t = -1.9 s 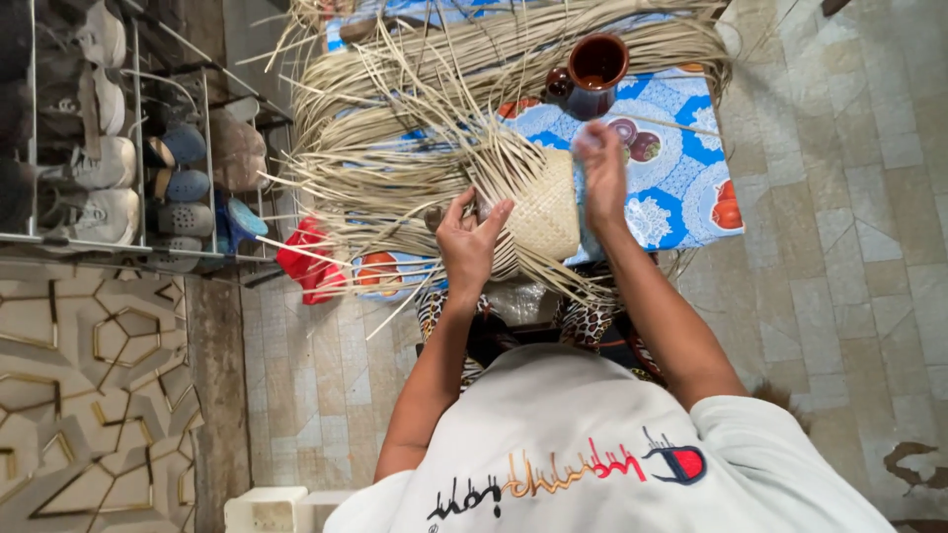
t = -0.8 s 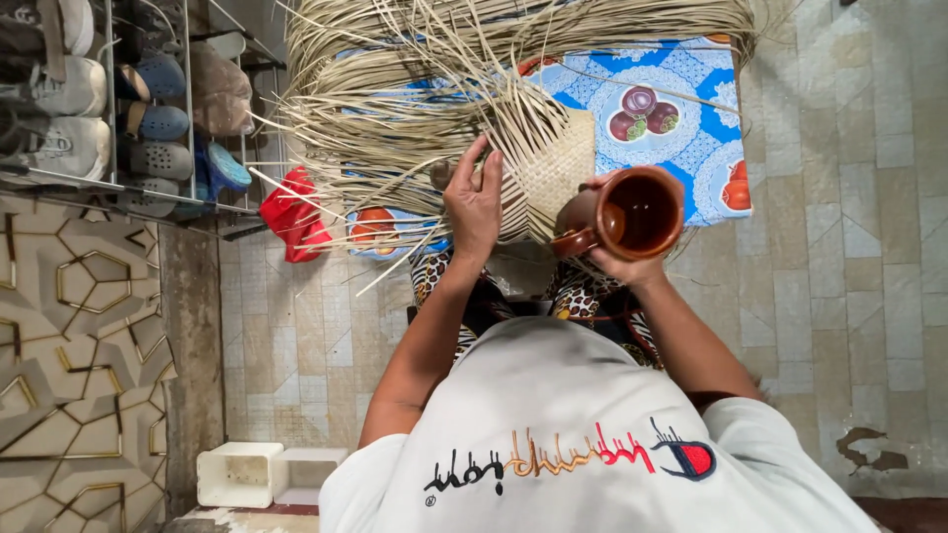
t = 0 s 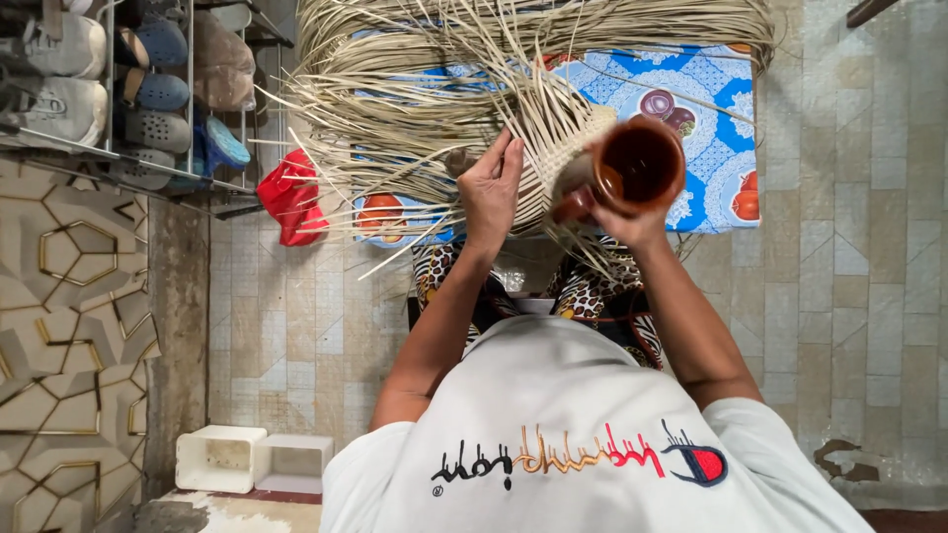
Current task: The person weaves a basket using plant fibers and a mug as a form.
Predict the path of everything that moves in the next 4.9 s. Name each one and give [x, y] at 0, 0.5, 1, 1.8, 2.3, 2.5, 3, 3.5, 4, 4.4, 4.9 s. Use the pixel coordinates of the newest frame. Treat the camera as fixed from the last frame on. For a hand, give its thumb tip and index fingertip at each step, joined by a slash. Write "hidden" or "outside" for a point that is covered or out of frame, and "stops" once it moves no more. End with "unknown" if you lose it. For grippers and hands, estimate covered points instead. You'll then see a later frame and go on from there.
brown ceramic mug: [634, 170] [599, 156] [637, 221] [611, 224] [644, 183] [659, 197] [656, 110] [625, 80] [633, 88] [656, 119] [642, 82]
right hand: [574, 206]/[624, 130] [557, 197]/[607, 116] [578, 241]/[616, 189] [564, 258]/[613, 177] [584, 213]/[631, 143] [588, 221]/[640, 159] [627, 133]/[658, 66] [604, 86]/[627, 37] [618, 78]/[632, 42] [624, 132]/[657, 71] [617, 96]/[643, 37]

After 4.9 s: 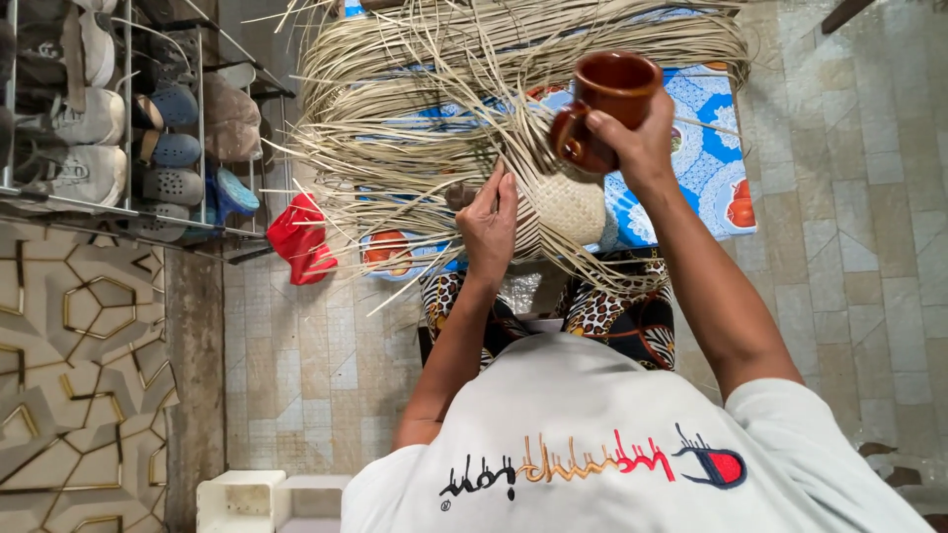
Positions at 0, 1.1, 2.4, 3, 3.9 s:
brown ceramic mug: [610, 108] [599, 129] [593, 155] [592, 163] [604, 236]
right hand: [590, 122]/[609, 66] [563, 169]/[599, 95] [558, 198]/[604, 113] [563, 202]/[595, 124] [535, 215]/[589, 136]

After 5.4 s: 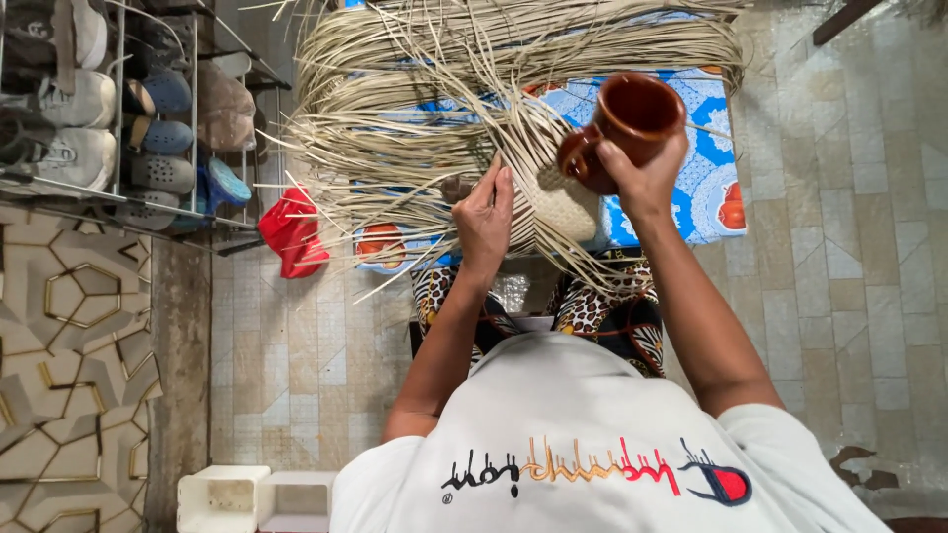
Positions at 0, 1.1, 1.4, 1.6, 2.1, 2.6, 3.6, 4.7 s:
brown ceramic mug: [633, 127] [620, 142] [585, 155] [615, 86] [695, 110] [671, 113] [676, 102] [676, 102]
left hand: [508, 176]/[495, 155] [505, 171]/[497, 153] [509, 173]/[498, 154] [502, 168]/[491, 151] [476, 163]/[469, 148] [483, 163]/[470, 145] [491, 151]/[489, 129] [535, 203]/[528, 191]
right hand: [597, 141]/[638, 85] [575, 169]/[619, 108] [548, 188]/[588, 118] [597, 99]/[620, 54] [662, 110]/[725, 81] [635, 126]/[697, 94] [535, 177]/[526, 151] [552, 187]/[529, 154]

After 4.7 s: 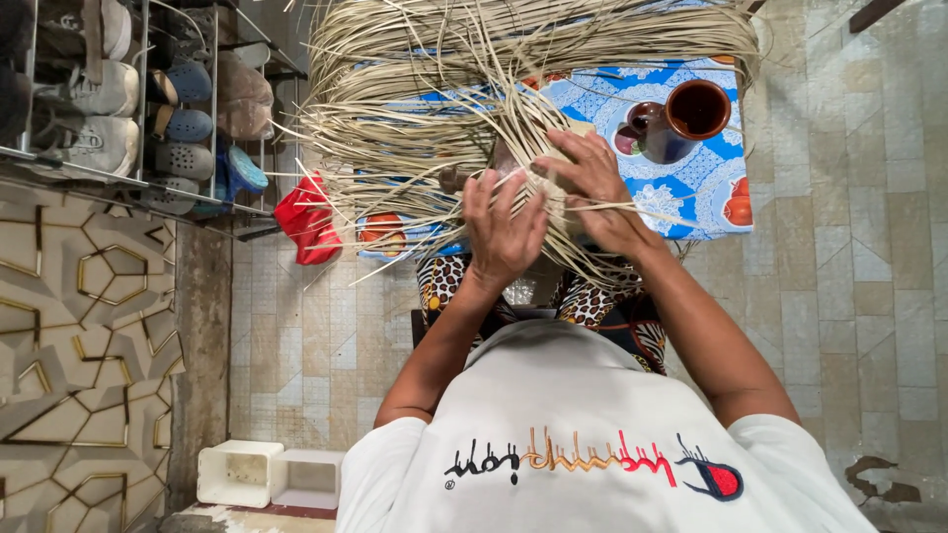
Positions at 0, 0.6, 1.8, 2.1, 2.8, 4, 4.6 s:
partly woven fiber basket on a brown form: [542, 181] [542, 181] [569, 147] [581, 51] [578, 165] [581, 150] [582, 146]
left hand: [546, 207]/[540, 195] [551, 308]/[581, 336] [514, 104]/[526, 141] [506, 18]/[517, 58] [518, 147]/[519, 170] [513, 127]/[518, 155] [502, 193]/[489, 158]
right hand: [563, 192]/[541, 158] [626, 313]/[603, 314] [613, 85]/[583, 96] [659, 3]/outside [636, 139]/[617, 120] [633, 117]/[617, 114] [627, 126]/[631, 93]

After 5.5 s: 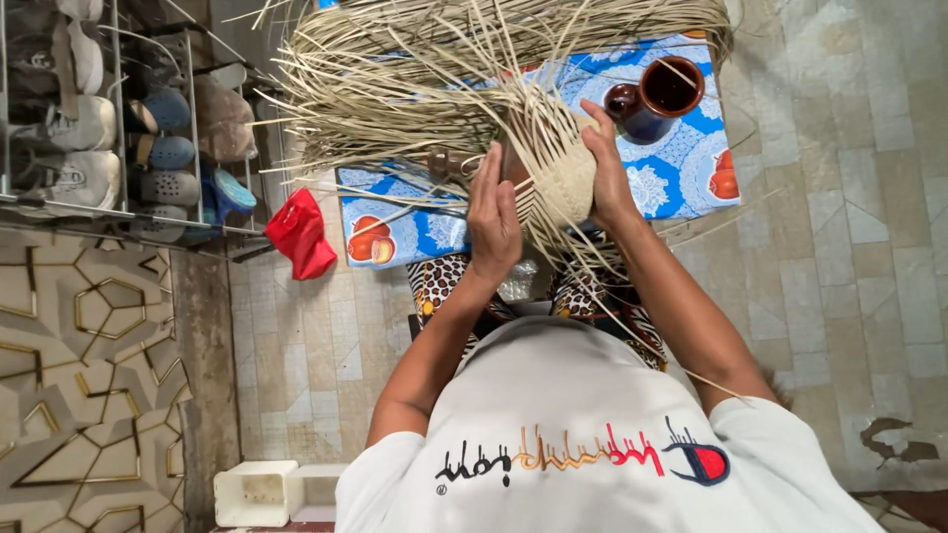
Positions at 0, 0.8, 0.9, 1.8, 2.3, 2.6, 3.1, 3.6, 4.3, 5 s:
left hand: [504, 186]/[496, 148] [493, 168]/[486, 141] [492, 171]/[487, 144] [535, 197]/[530, 170] [537, 195]/[534, 179] stops
right hand: [589, 129]/[589, 99] [552, 131]/[538, 96] [537, 124]/[518, 97] [487, 18]/[492, 54] [605, 125]/[597, 122] [595, 170]/[587, 159] [552, 125]/[563, 134] [548, 108]/[556, 111] [547, 186]/[569, 164] [554, 216]/[546, 206]

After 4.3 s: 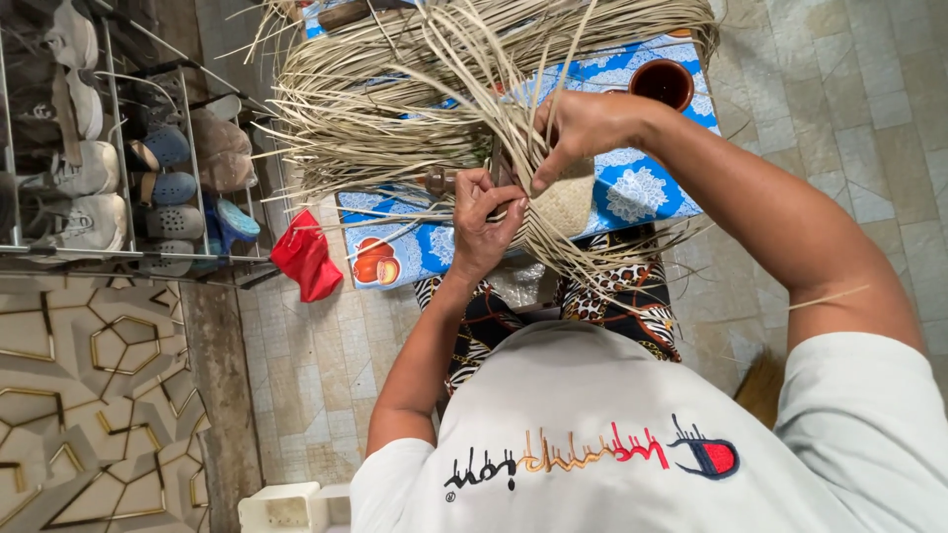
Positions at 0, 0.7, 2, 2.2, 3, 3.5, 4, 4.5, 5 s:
left hand: [521, 196]/[521, 191] [525, 197]/[523, 186] [533, 195]/[531, 188] [532, 196]/[536, 190] [530, 207]/[533, 189] [534, 208]/[536, 183] [530, 210]/[533, 187] [533, 210]/[539, 186] [532, 209]/[542, 181]
right hand: [535, 187]/[555, 164] [544, 216]/[536, 207] [554, 226]/[534, 204] [557, 213]/[536, 201] [519, 164]/[539, 163] [549, 190]/[538, 181] [544, 168]/[547, 162] [540, 149]/[539, 162] [569, 170]/[554, 171]

